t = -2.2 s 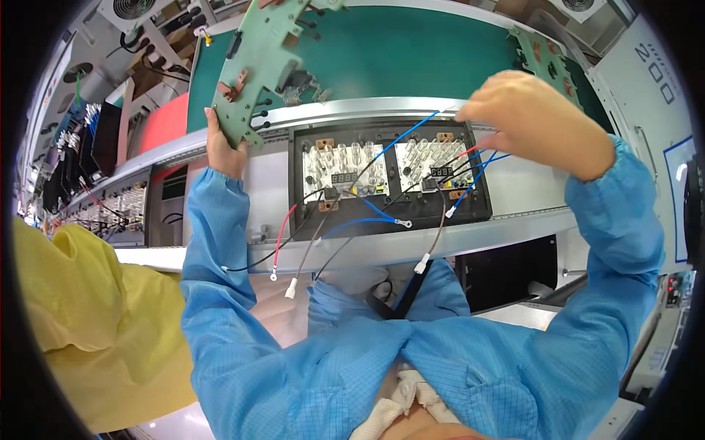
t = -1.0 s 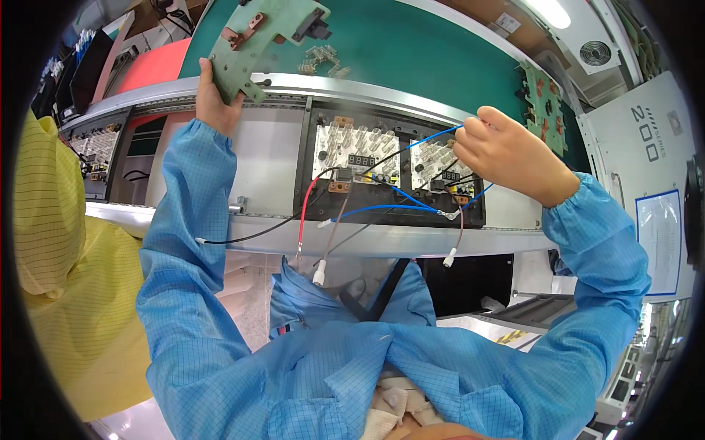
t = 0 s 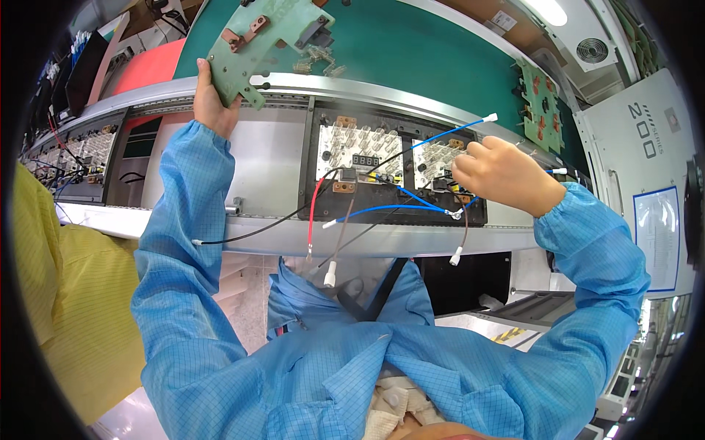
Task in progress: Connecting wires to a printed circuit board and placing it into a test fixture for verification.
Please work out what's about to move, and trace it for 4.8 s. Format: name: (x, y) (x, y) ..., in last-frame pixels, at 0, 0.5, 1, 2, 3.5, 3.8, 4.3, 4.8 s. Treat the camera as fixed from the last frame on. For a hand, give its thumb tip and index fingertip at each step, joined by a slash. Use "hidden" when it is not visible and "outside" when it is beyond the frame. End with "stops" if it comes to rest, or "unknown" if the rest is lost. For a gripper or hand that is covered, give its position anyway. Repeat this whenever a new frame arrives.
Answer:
green fixture cover plate with brown clamps: (264, 38) (265, 40) (264, 37) (268, 1) (406, 101) (396, 116) (390, 129) (387, 138)
left hand: (200, 62)/(221, 56) (197, 60)/(220, 54) (194, 59)/(216, 54) (183, 64)/(209, 55) (311, 53)/(326, 57) (312, 63)/(319, 71) (321, 83)/(307, 100) (318, 98)/(307, 120)
right hand: (476, 173)/(469, 168) (470, 165)/(469, 165) (464, 179)/(470, 172) (603, 161)/(598, 139) (481, 143)/(465, 126) (480, 151)/(459, 148) (473, 151)/(453, 152) (471, 155)/(452, 156)

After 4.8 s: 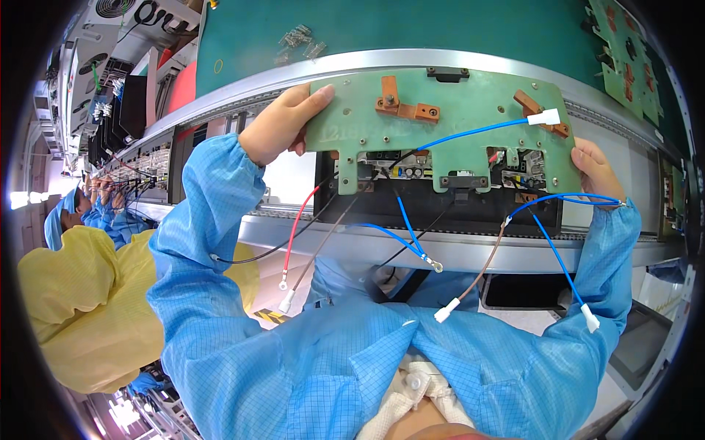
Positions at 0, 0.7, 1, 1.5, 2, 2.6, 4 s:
green fixture cover plate with brown clamps: (446, 123) (450, 123) (452, 126) (452, 130) (454, 132) (448, 132) (442, 137)
right hand: (573, 148)/(550, 141) (576, 151)/(553, 144) (579, 160)/(554, 158) (575, 167)/(557, 176) (568, 171)/(559, 183) (577, 97)/(559, 69) (517, 105)/(503, 86)

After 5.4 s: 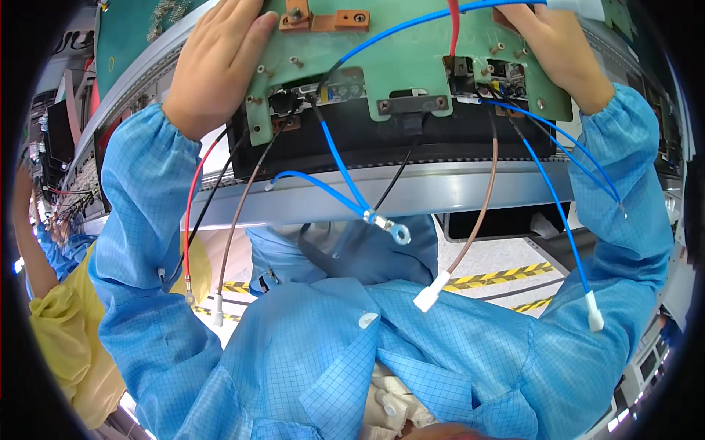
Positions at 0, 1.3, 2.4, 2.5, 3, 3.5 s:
green fixture cover plate with brown clamps: (402, 46) (389, 35) (405, 38) (401, 41) (411, 37) (416, 38)
left hand: (258, 22)/outside (262, 14)/outside (270, 18)/outside (271, 23)/outside (275, 27)/outside (283, 22)/outside
right hand: outside outside (523, 0)/outside (515, 1)/outside stops

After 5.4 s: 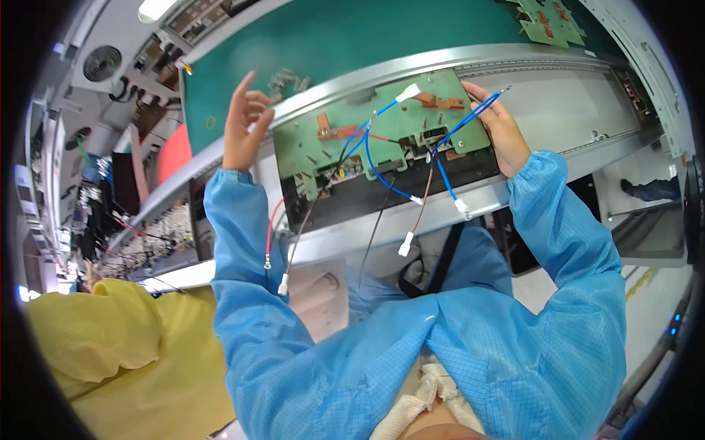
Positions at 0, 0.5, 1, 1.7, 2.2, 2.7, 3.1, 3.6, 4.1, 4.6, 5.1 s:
green fixture cover plate with brown clamps: (380, 126) (378, 129) (375, 119) outside outside outside outside outside outside outside outside
black fixture tray with wired circuit boards: (388, 159) (385, 168) (387, 160) (320, 62) (289, 50) (230, 66) (219, 91) (299, 132) (260, 158) (290, 151) (356, 103)
left hand: (273, 109)/(267, 80) (263, 150)/(253, 134) (276, 142)/(284, 140) (162, 76)/(192, 76) (136, 81)/(149, 64) (120, 84)/(140, 66) (111, 100)/(126, 72) (114, 141)/(116, 112) (118, 112)/(144, 89) (143, 130)/(175, 102) (164, 109)/(216, 99)
right hand: (478, 105)/(467, 87) (487, 115)/(477, 92) (464, 95)/(448, 94) outside unknown

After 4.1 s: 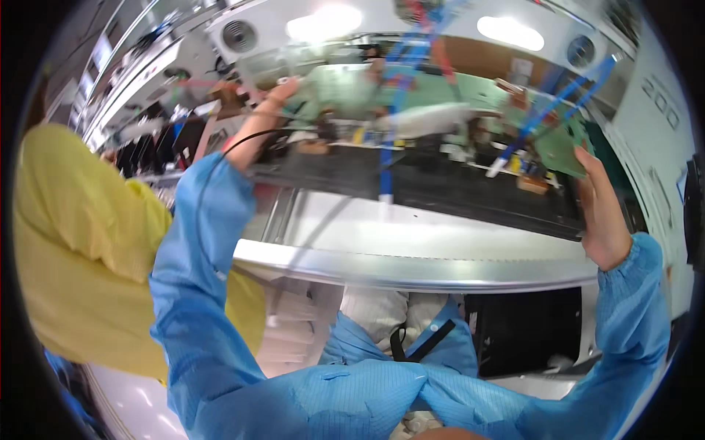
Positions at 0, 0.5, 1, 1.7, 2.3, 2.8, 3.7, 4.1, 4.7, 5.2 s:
green fixture cover plate with brown clamps: (435, 104) (444, 108) (457, 116) (458, 177) (456, 187) (440, 217) (457, 168) (506, 120) (497, 92) (484, 60)
black fixture tray with wired circuit boards: (424, 167) (430, 169) (451, 172) (455, 204) (452, 218) (433, 252) (441, 223) (449, 208) (420, 129) (429, 159)
left hand: (292, 89)/(300, 88) (313, 115)/(324, 114) (336, 116)/(350, 131) (379, 168)/(373, 161) (366, 177)/(364, 164) (354, 220)/(361, 214) (344, 177)/(352, 159) (271, 198)/(282, 148) (241, 150)/(261, 89) (205, 112)/(234, 73)
right hand: (584, 148)/(563, 147) (574, 148)/(554, 152) (586, 155)/(572, 157) (545, 200)/(535, 189) (550, 215)/(545, 196) (517, 262)/(508, 242) (561, 230)/(556, 208) (641, 229)/(625, 212) (652, 188)/(635, 161) (669, 188)/(641, 150)

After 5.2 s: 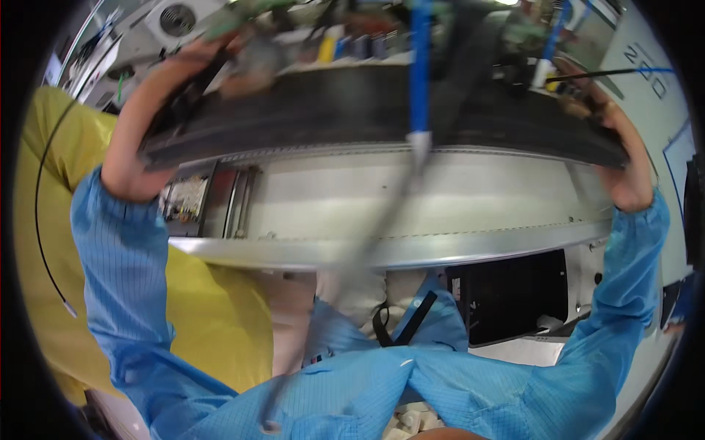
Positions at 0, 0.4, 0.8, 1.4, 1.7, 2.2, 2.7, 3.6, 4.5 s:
green fixture cover plate with brown clamps: (441, 16) (432, 23) (430, 22) (416, 28) (432, 30) (413, 125) (432, 165) (410, 203) (412, 165)
black fixture tray with wired circuit boards: (402, 99) (451, 98) (458, 117) (421, 128) (442, 127) (415, 164) (431, 189) (412, 222) (420, 187)
left hand: (177, 91)/(205, 49) (216, 118)/(226, 77) (201, 104)/(230, 53) (185, 107)/(191, 80) (182, 107)/(188, 70) (316, 161)/(294, 119) (353, 193)/(330, 152) (321, 235)/(303, 185) (373, 200)/(377, 182)
right hand: (606, 102)/(575, 78) (584, 117)/(554, 83) (588, 139)/(558, 98) (608, 183)/(568, 107) (616, 180)/(577, 106) (511, 169)/(501, 141) (507, 188)/(498, 174) (495, 216)/(486, 201) (415, 144)/(403, 137)

